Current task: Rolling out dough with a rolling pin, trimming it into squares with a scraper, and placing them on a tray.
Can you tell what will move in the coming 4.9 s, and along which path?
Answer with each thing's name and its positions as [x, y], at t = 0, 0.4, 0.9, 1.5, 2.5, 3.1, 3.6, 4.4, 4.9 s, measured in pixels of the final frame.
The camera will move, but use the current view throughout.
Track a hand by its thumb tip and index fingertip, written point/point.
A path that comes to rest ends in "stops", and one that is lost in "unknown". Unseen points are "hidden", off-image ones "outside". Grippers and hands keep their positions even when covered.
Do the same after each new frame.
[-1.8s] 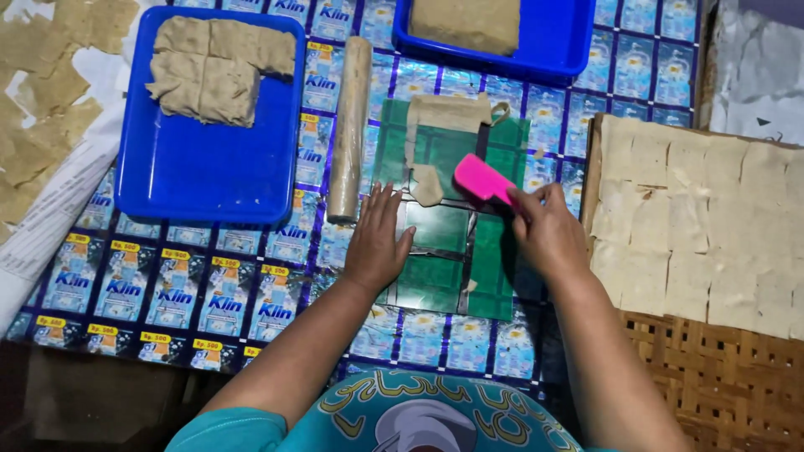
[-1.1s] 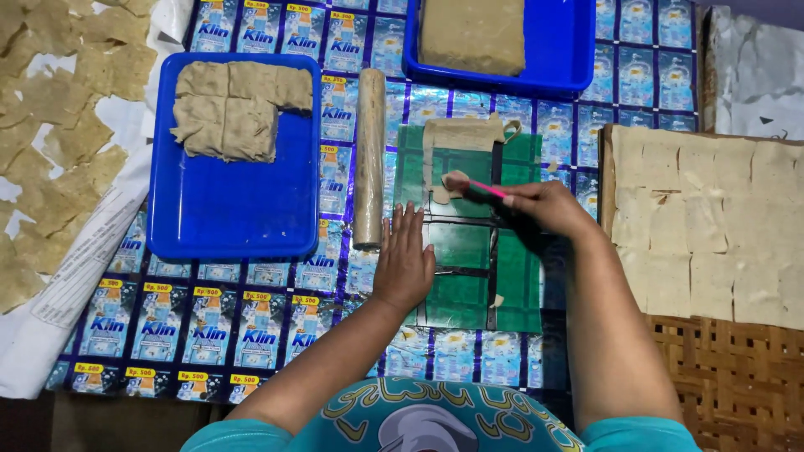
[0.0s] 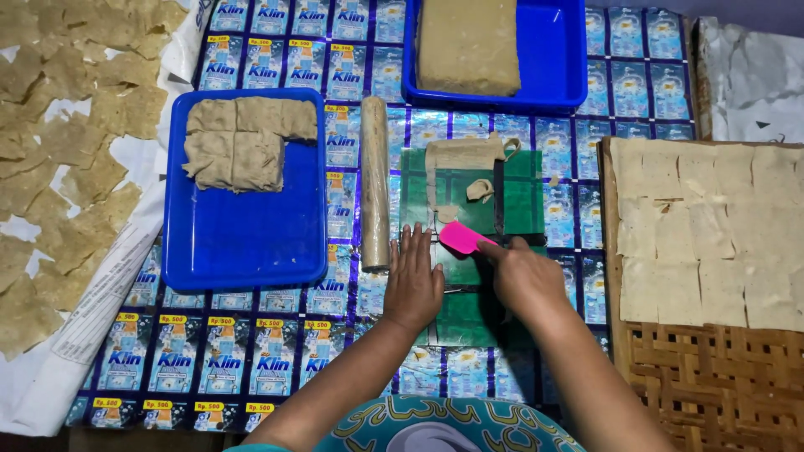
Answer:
pink plastic scraper: [477, 244] [428, 180] [468, 234] [538, 175] [471, 156] [506, 116] [537, 156] [564, 203] [574, 218]
pale rolling pin: [374, 183] [374, 183] [374, 183] [374, 183] [374, 183] [374, 183] [374, 183] [374, 183] [397, 177]
small dough scrap: [479, 190] [479, 190] [479, 190] [516, 170] hidden hidden hidden hidden hidden
left hand: [438, 265]/[429, 231] [435, 270]/[428, 232] [436, 265]/[427, 233] [439, 265]/[430, 233] [438, 264]/[429, 232] [432, 237]/[434, 207] [444, 152]/[451, 140] [427, 181]/[444, 158] [378, 231]/[367, 188]
right hand: [502, 264]/[482, 255] [441, 212]/[436, 184] [480, 243]/[469, 226] [530, 192]/[531, 180] [460, 175]/[472, 177] [500, 151]/[506, 145] [544, 164]/[541, 168] [564, 230]/[572, 209] [564, 244]/[573, 223]

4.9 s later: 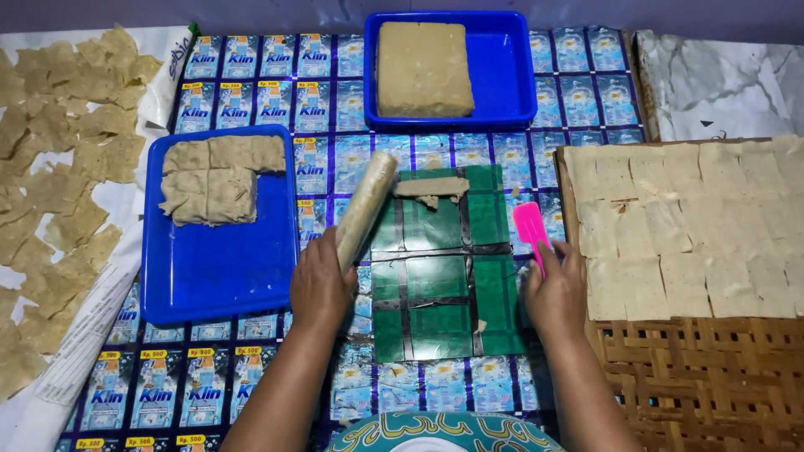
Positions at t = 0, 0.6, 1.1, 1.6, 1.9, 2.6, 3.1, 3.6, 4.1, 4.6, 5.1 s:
pink plastic scraper: [538, 241] [544, 250] [550, 257] stops
pale rolling pin: [361, 216] [443, 185] [439, 201] [443, 204] [440, 208] [443, 223] [431, 255] [430, 226] [432, 217] [426, 245] [426, 248]
thin beige dough sheet: [431, 188] [437, 203] [435, 218] [436, 226] [435, 230] [440, 207] [433, 226] [430, 218] [434, 237] [430, 212] [425, 222]
left hand: [346, 270]/[330, 229] [415, 207]/[414, 172] [392, 175]/[386, 183] [390, 176]/[387, 186] [391, 181]/[380, 171] [398, 207]/[391, 175] [393, 255]/[385, 221] [384, 198]/[378, 165] [386, 188]/[379, 150] [388, 244]/[380, 215] [390, 238]/[376, 211]
right hand: [533, 267]/[539, 246] [480, 160]/[492, 172] [477, 172]/[486, 185] [484, 175]/[489, 188] [479, 171]/[485, 157] [471, 191]/[478, 152] [467, 238]/[484, 203] [462, 184]/[468, 148] [460, 177]/[473, 138] [456, 235]/[478, 200] [455, 227]/[471, 190]

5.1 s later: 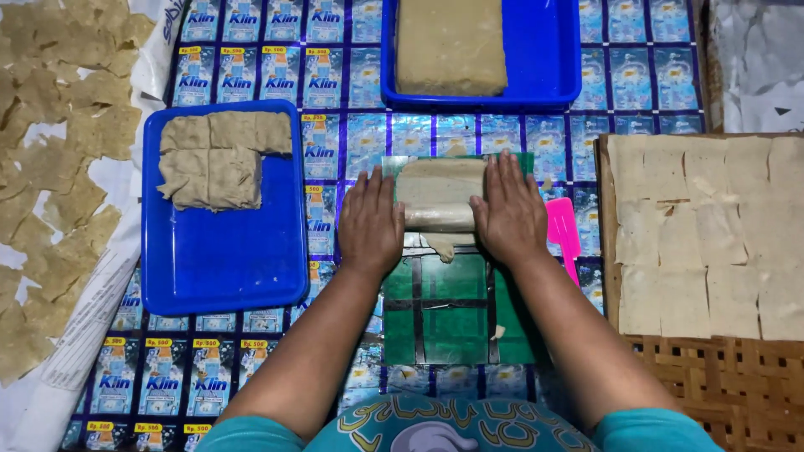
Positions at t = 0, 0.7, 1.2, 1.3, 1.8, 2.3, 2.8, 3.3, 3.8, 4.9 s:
pink plastic scraper: [567, 241] [567, 241] [567, 241] [567, 241] [564, 224] [497, 254] [490, 246] [490, 213] [470, 204] [429, 213]
pale rolling pin: [440, 217] [448, 185] [442, 220] [444, 226] [421, 181] [368, 193] stops
thin beige dough sheet: [441, 191] [450, 212] [449, 185] stops
left hand: [402, 205]/[390, 176] [400, 146]/[389, 105] [399, 235]/[392, 200] [398, 244]/[392, 208] [405, 245]/[378, 222] [391, 256]/[385, 223] [392, 254]/[391, 226] stops
right hand: [472, 197]/[492, 159] [482, 137]/[506, 94] [472, 231]/[502, 192] [472, 243]/[501, 204] [562, 251]/[574, 223] [497, 266]/[507, 264] [490, 262]/[498, 257] [489, 225]/[498, 221] [470, 219]/[481, 213] [432, 230]/[440, 224]

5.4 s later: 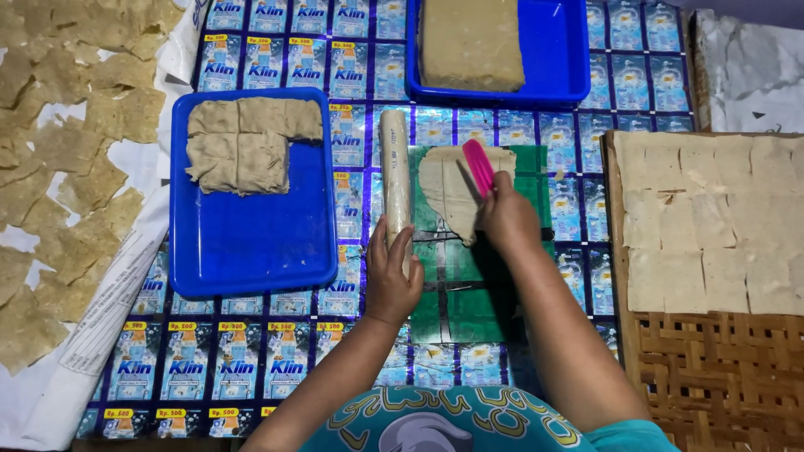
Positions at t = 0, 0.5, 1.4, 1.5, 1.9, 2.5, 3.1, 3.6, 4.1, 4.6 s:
pink plastic scraper: [485, 182] [558, 168] [520, 162] [513, 163] [478, 164] [537, 193] [521, 198] [481, 203] [541, 247] [546, 198]
narrow dough strip: hidden hidden hidden hidden hidden hidden hidden hidden [505, 188] [526, 170]
right hand: [488, 196]/[491, 188] [568, 175]/[567, 170] [524, 165]/[530, 164] [518, 163]/[522, 164] [484, 170]/[486, 167] [546, 196]/[547, 200] [526, 200]/[531, 204] [482, 211]/[483, 208] [546, 263]/[530, 242] [559, 201]/[558, 206]

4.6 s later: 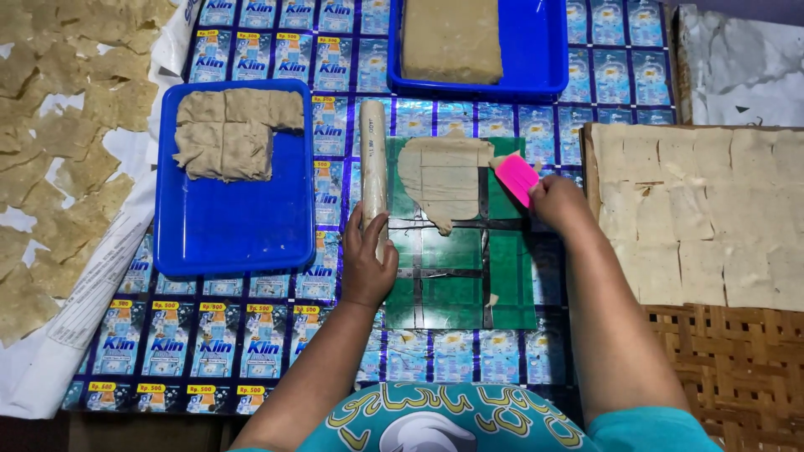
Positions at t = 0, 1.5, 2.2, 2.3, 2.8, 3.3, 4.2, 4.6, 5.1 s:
pink plastic scraper: [529, 190] [501, 198] [508, 219] [534, 231] stops
square dough piece: [448, 183] [467, 174] [458, 167] [498, 194] [626, 299] outside outside outside outside
woven bamboo tray: [707, 306] [707, 306] [707, 306] [707, 306] [707, 306] [707, 306] [707, 306] [707, 306] outside
narrow dough strip: [505, 161] [528, 177] stops
left hand: [388, 242]/[388, 214] [467, 203]/[462, 188] [456, 158]/[449, 155] [482, 177]/[477, 175] [592, 267]/[591, 268] [708, 384]/[701, 368] [721, 408]/[730, 389] [725, 407]/[734, 390] [689, 450]/[696, 414]
right hand: [539, 191]/[539, 197] [517, 199]/[518, 202] [511, 221]/[496, 211] [541, 213]/[505, 211] [645, 307]/[638, 295] outside outside outside outside

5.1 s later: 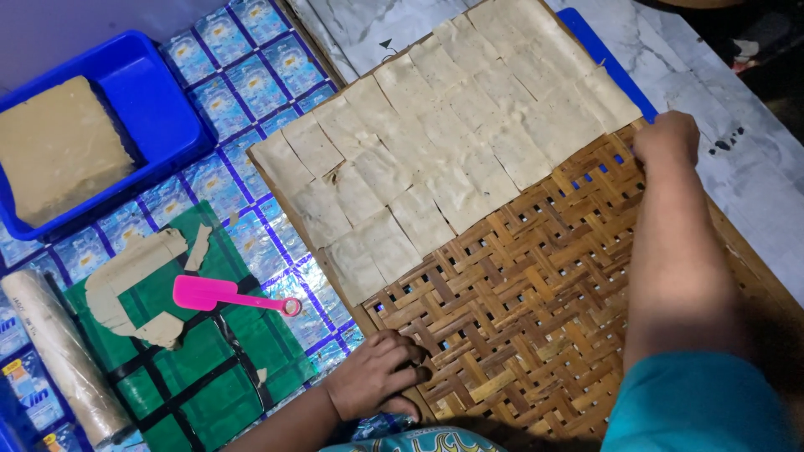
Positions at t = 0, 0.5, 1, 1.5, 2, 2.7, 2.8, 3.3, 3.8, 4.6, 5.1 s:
pink plastic scraper: [230, 296] [230, 296] [230, 296] [230, 296] [230, 296] [281, 283] [266, 270] [200, 273] [232, 325] [146, 309] [234, 312]
pale rolling pin: [65, 358] [65, 358] [65, 358] [65, 358] [65, 358] [91, 340] stops
thin beige dough sheet: [126, 269] [126, 269] [126, 269] [126, 269] [126, 269] [126, 269] [126, 269] [126, 269] [126, 269] [118, 289] [96, 294]
woven bamboo tray: [534, 241] [527, 219] [499, 175] [494, 172] [482, 162] stops
narrow dough strip: [199, 247] [199, 247] [199, 247] [199, 247] [199, 247] [199, 247] [226, 241] hidden hidden hidden hidden
small dough scrap: [160, 330] [160, 330] [160, 330] [160, 330] [160, 330] [160, 330] [160, 330] [160, 330] [154, 346] [148, 340] [144, 336]
left hand: [421, 420]/[427, 373] [405, 367]/[419, 349] [379, 315]/[391, 295] [378, 316]/[389, 294] [270, 363]/[263, 335] [122, 414]/[88, 397] [120, 414]/[85, 399] [116, 419]/[83, 404] stops
right hand: [651, 137]/[652, 135] [645, 121]/[645, 108] [623, 69]/[617, 70] [620, 56]/[616, 68] [318, 297]/[314, 288] [283, 300]/[289, 300] [267, 283]/[272, 286] [219, 304]/[210, 268] [253, 331]/[246, 320] [176, 323]/[154, 305] [258, 308]/[258, 302]

